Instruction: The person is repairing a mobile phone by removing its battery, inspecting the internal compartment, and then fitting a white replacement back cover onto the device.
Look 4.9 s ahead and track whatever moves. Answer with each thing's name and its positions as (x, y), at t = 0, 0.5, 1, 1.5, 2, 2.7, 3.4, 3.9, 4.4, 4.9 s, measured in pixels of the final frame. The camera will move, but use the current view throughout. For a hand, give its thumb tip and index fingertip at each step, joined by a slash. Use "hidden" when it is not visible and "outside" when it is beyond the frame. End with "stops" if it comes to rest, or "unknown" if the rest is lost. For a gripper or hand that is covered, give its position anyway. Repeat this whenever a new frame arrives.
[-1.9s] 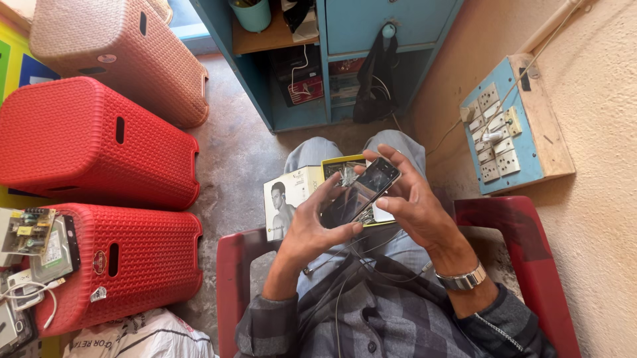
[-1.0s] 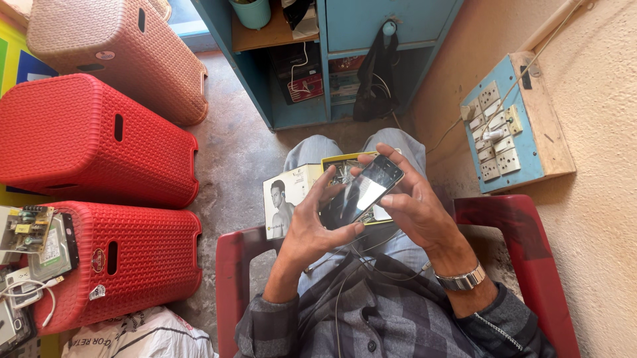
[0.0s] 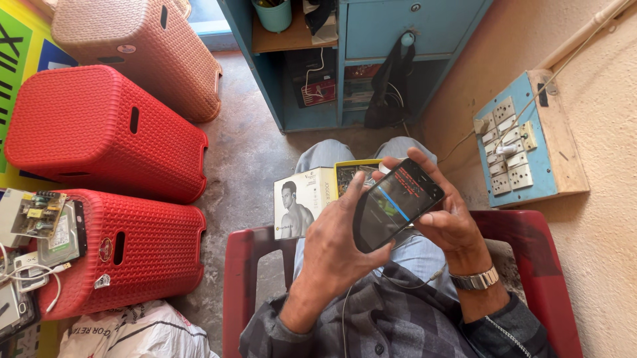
black smartphone: (396, 205) (387, 195) (389, 196) (386, 203) (391, 208) (391, 209) (388, 205) (386, 213) (393, 215) (395, 213)
left hand: (388, 245)/(355, 171) (377, 229)/(349, 173) (373, 230)/(348, 177) (382, 239)/(342, 171) (386, 247)/(341, 166) (386, 249)/(338, 168) (377, 237)/(344, 178) (382, 250)/(337, 171) (386, 255)/(340, 175) (391, 253)/(342, 174)
right hand: (424, 219)/(409, 150) (399, 196)/(396, 155) (400, 197)/(398, 163) (410, 203)/(399, 166) (422, 221)/(403, 159) (420, 221)/(403, 159) (405, 205)/(394, 173) (417, 221)/(395, 172) (414, 223)/(399, 166) (425, 222)/(407, 162)

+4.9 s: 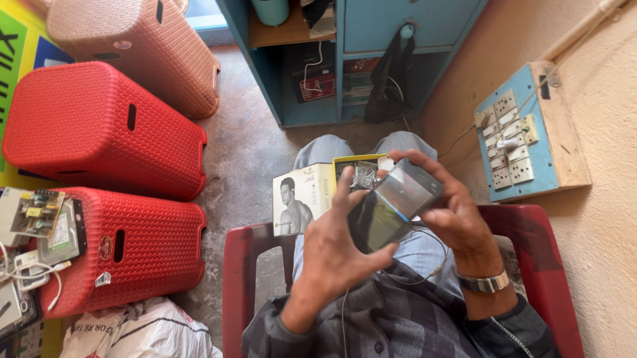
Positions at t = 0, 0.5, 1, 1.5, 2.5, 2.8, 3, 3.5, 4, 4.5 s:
black smartphone: (395, 206) (384, 199) (387, 203) (394, 211) (397, 215) (397, 214) (398, 215) (398, 214) (380, 194) (371, 181)
left hand: (391, 247)/(340, 167) (383, 236)/(336, 167) (384, 241)/(335, 164) (389, 251)/(339, 168) (391, 258)/(341, 176) (390, 257)/(341, 177) (391, 259)/(343, 177) (391, 258)/(342, 175) (383, 230)/(326, 176) (379, 223)/(330, 167)
right hand: (425, 214)/(407, 154) (408, 208)/(396, 154) (412, 213)/(395, 157) (416, 228)/(402, 160) (425, 235)/(410, 159) (422, 233)/(408, 159) (422, 234)/(411, 159) (422, 233)/(411, 158) (401, 224)/(387, 163) (390, 198)/(373, 183)

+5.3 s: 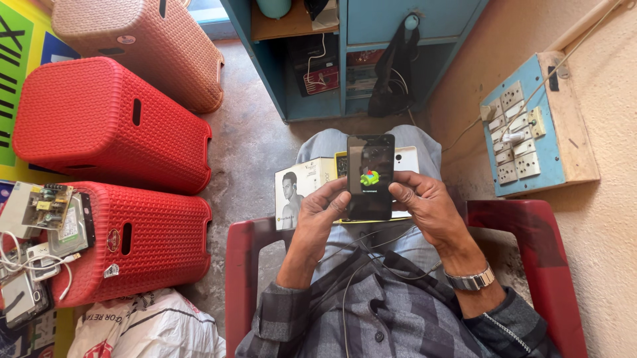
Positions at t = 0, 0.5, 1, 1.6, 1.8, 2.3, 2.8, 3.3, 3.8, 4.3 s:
black smartphone: (369, 178) (368, 181) (339, 178) (339, 171) (328, 177) (326, 181) (339, 185) (336, 190) (334, 186) (352, 192)
white phone back cover: (405, 173) (405, 173) (405, 173) (405, 173) (405, 173) (403, 177) (432, 161) (445, 162) (444, 164) (456, 160)
left hand: (348, 195)/(353, 179) (366, 207)/(344, 169) (367, 206)/(311, 162) (358, 204)/(311, 162) (353, 208)/(305, 169) (347, 215)/(295, 179) (348, 224)/(314, 172) (349, 226)/(310, 175) (356, 217)/(312, 172) (354, 236)/(335, 175)
right hand: (395, 187)/(380, 177) (392, 190)/(380, 182) (423, 192)/(417, 190) (517, 334)/(518, 326) (440, 215)/(443, 205) (421, 190)/(425, 193) (453, 176)/(455, 178) (464, 177)/(466, 178) (467, 179)/(470, 178) (480, 178)/(482, 177)

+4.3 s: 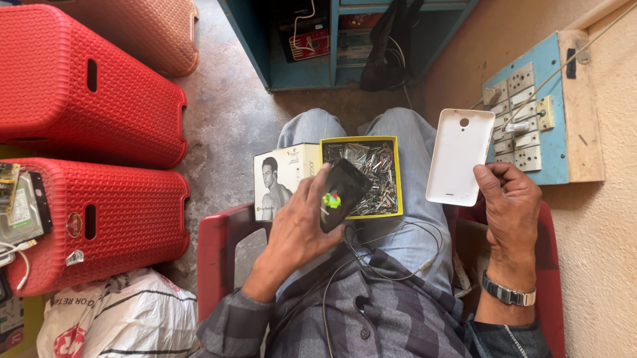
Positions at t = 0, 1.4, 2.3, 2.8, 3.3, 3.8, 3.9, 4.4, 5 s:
black smartphone: (339, 194) (330, 178) (311, 181) stops
white phone back cover: (460, 157) (448, 162) (387, 207) (326, 200) (298, 185) (299, 185) (300, 185) (298, 185) (333, 201)
left hand: (341, 228)/(322, 163) (352, 206)/(302, 155) (341, 201)/(335, 171) (291, 197)/(288, 162) (268, 191)/(262, 160) (268, 190)/(261, 160) (269, 190)/(261, 160) (267, 190)/(259, 160) (299, 205)/(295, 177)
right hand: (478, 169)/(480, 168) (468, 174)/(468, 172) (401, 196)/(396, 194) (395, 163)/(396, 155) (388, 171)/(389, 162) (386, 172)/(388, 164) (386, 171)/(388, 162) (384, 173)/(387, 165) (389, 184)/(389, 175)

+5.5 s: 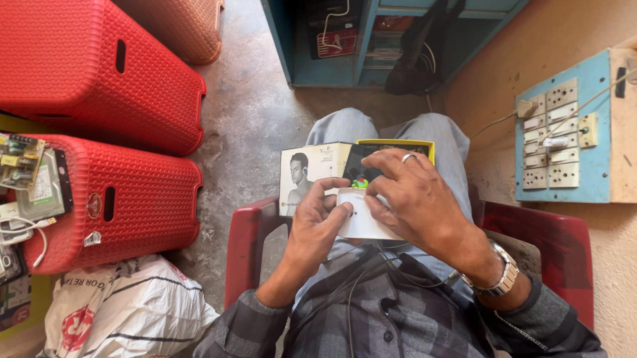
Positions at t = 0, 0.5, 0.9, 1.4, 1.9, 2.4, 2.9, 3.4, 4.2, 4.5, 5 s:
white phone back cover: (368, 216) (366, 222) (369, 223) (367, 226) (338, 176) (334, 174) (336, 176) (337, 180) stops
left hand: (349, 205)/(348, 184) (351, 203)/(352, 196) (349, 203)/(352, 197) (349, 206)/(350, 199) (301, 179)/(301, 168) stops
right hand: (368, 202)/(375, 193) (364, 203)/(373, 195) (367, 205)/(364, 186) (367, 203)/(367, 193) (430, 190)/(433, 186) (408, 173)/(415, 167) (433, 170)/(437, 169) (416, 199)/(419, 185) (413, 192)/(417, 187) (412, 190)/(418, 189) (411, 190)/(414, 185)

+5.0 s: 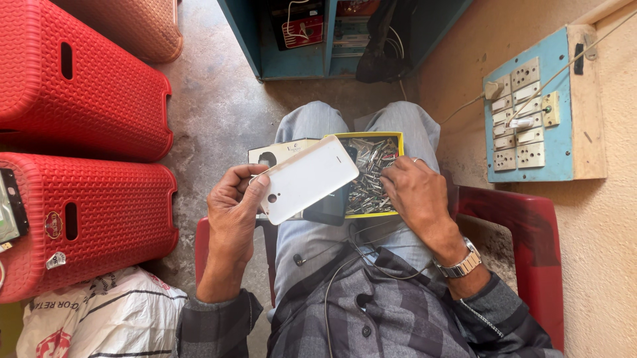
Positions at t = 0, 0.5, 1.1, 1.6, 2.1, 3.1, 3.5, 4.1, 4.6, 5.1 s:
white phone back cover: (306, 179) (306, 180) (324, 190) (350, 211) (358, 223) (360, 221) (360, 221) (338, 190) (285, 166) (288, 167)
small metal piece: hidden hidden (404, 174) (391, 181) (363, 202) (346, 207) (346, 209) hidden hidden hidden
left hand: (264, 178)/(266, 168) (264, 178)/(267, 169) (283, 187)/(288, 178) (310, 200)/(318, 192) (337, 214)/(342, 207) (338, 217)/(340, 212) (338, 216)/(340, 213) (300, 201)/(302, 188) (249, 181)/(249, 168) (253, 180)/(253, 168)
right hand: (382, 181)/(386, 176) (388, 174)/(391, 173) (418, 178)/(405, 166) (408, 182)/(397, 177) (379, 205)/(372, 199) (361, 217)/(351, 204) (356, 219)/(349, 206) (405, 188)/(404, 180) (398, 180)/(400, 174) (382, 190)/(384, 179)

